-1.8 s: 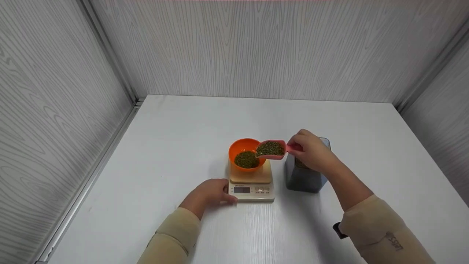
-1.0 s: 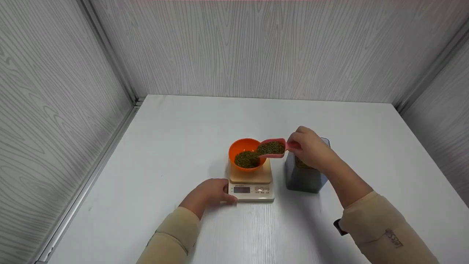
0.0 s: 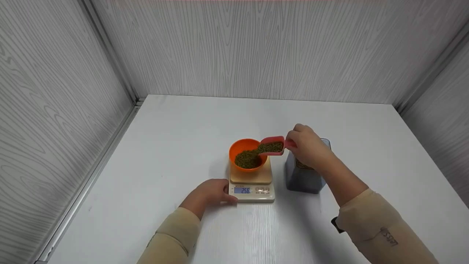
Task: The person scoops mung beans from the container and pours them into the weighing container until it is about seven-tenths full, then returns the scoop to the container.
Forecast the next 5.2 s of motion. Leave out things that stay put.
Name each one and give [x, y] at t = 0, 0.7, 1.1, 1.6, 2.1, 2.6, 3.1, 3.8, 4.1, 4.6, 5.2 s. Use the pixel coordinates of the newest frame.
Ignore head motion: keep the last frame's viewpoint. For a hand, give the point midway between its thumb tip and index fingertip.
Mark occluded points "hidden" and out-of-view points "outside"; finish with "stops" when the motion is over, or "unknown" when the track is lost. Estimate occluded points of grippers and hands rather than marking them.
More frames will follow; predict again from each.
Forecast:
red plastic scoop: [274, 146] [270, 144] [267, 143] [266, 144] [266, 146] [264, 143] [275, 139] [316, 139] [315, 150] hidden hidden
right hand: [285, 141] [280, 140] [278, 139] [276, 141] [276, 141] [274, 140] [287, 136] [331, 134] [326, 141] [313, 148] [311, 152]

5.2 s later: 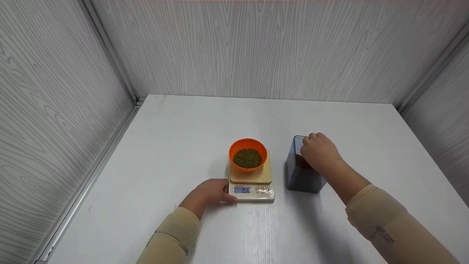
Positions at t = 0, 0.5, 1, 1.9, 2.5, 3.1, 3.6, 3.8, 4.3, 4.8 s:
right hand: [311, 151] [313, 154] [315, 156] [307, 160] [306, 160] [311, 157] [318, 157] [319, 158] [324, 158] [327, 158]

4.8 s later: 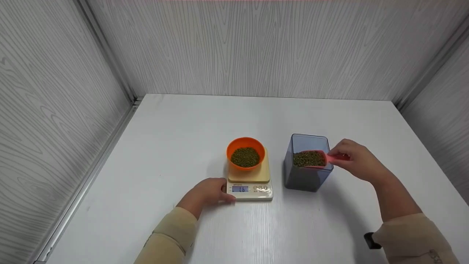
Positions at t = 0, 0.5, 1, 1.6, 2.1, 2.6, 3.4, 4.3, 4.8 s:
red plastic scoop: [313, 159] [315, 158] [316, 157] [313, 147] [288, 143] [275, 146] [274, 143] [266, 140] [261, 142]
right hand: [325, 156] [329, 156] [330, 155] [326, 145] [300, 140] [286, 142] [285, 140] [275, 136] [271, 137]

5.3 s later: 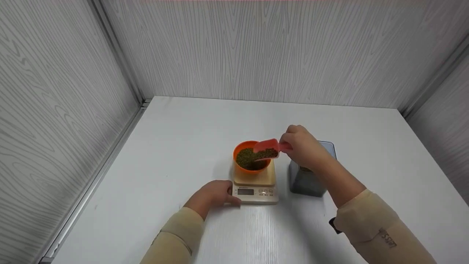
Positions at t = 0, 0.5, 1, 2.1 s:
red plastic scoop: [267, 150] [273, 150] [272, 148] [320, 151]
right hand: [279, 145] [284, 144] [282, 142] [334, 145]

